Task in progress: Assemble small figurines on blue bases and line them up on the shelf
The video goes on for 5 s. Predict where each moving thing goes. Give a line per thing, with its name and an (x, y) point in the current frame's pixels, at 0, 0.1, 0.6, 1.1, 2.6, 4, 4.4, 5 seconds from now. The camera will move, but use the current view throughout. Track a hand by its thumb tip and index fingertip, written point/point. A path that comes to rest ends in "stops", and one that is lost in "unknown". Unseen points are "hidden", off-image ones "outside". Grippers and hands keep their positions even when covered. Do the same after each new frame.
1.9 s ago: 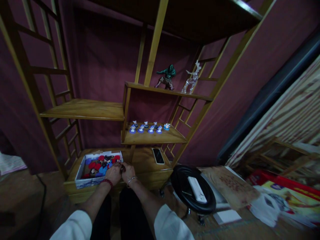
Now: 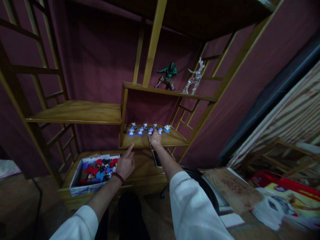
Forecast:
left hand: (132, 158)/(136, 155) (132, 159)/(136, 155) (131, 160)/(136, 157) (130, 168)/(135, 168) (105, 179)/(107, 179) (104, 177)/(106, 175) stops
right hand: (149, 134)/(153, 129) (149, 134)/(152, 129) (149, 135)/(153, 130) (144, 148)/(143, 146) unknown

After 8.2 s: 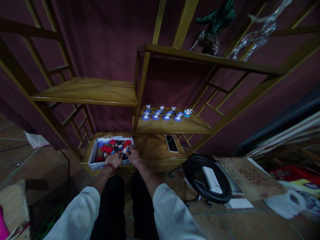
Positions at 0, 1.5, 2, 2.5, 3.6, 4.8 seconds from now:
round blue base: hidden hidden hidden hidden (107, 145) (117, 152)

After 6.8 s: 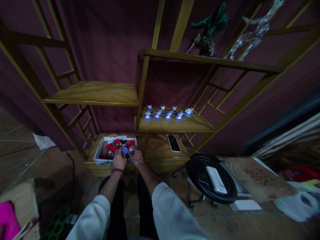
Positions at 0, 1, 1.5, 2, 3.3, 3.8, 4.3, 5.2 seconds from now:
small black and white figurine: (131, 151) (131, 150) (132, 150) (132, 150) (133, 148) (132, 150) (132, 155) (132, 159)
round blue base: (125, 151) (125, 150) (125, 150) (125, 150) (123, 151) (126, 154) (129, 166) (131, 167)
left hand: (122, 153)/(122, 147) (126, 153)/(123, 146) (127, 153)/(122, 147) (128, 152)/(124, 147) (124, 152)/(124, 148) (127, 156)/(127, 152) (127, 166)/(128, 163) (129, 168)/(130, 161)
right hand: (130, 152)/(131, 148) (129, 153)/(130, 148) (130, 152)/(131, 147) (130, 152)/(131, 147) (132, 149)/(132, 145) (132, 150)/(132, 145) (132, 157)/(132, 152) (133, 163)/(132, 157)

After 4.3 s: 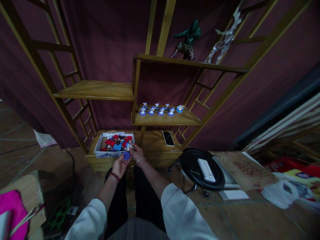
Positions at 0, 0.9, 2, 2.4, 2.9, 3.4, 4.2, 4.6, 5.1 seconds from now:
small black and white figurine: (130, 146) (129, 150) (130, 151) stops
right hand: (129, 148)/(129, 144) (130, 153)/(129, 148) (131, 153)/(130, 149) (130, 153)/(129, 148) (129, 154)/(129, 149) stops

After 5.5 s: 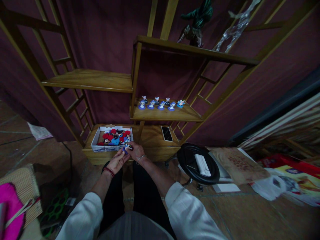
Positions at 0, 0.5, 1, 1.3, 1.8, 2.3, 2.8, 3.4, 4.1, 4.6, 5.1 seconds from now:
small black and white figurine: (127, 147) (128, 147) (127, 147) (127, 147) (127, 148) (127, 147) (127, 147) (128, 148) (131, 141) (138, 137) (147, 132)
round blue base: (125, 151) (125, 151) (125, 152) (125, 152) (125, 153) (125, 152) (125, 152) (125, 151) (129, 145) (135, 142) (144, 136)
left hand: (125, 153)/(125, 148) (125, 153)/(125, 148) (124, 152)/(125, 150) (124, 153)/(125, 150) (124, 153)/(125, 150) (124, 152)/(125, 149) (125, 153)/(125, 150) (125, 153)/(125, 150) (128, 147)/(127, 143) (134, 143)/(133, 138) (144, 138)/(143, 133)
right hand: (126, 149)/(127, 145) (127, 149)/(126, 145) (127, 149)/(125, 145) (127, 150)/(125, 146) (127, 150)/(124, 145) (127, 150)/(126, 145) (127, 150)/(125, 146) (128, 151)/(126, 145) (132, 145)/(132, 140) (139, 140)/(138, 136) (148, 136)/(147, 133)

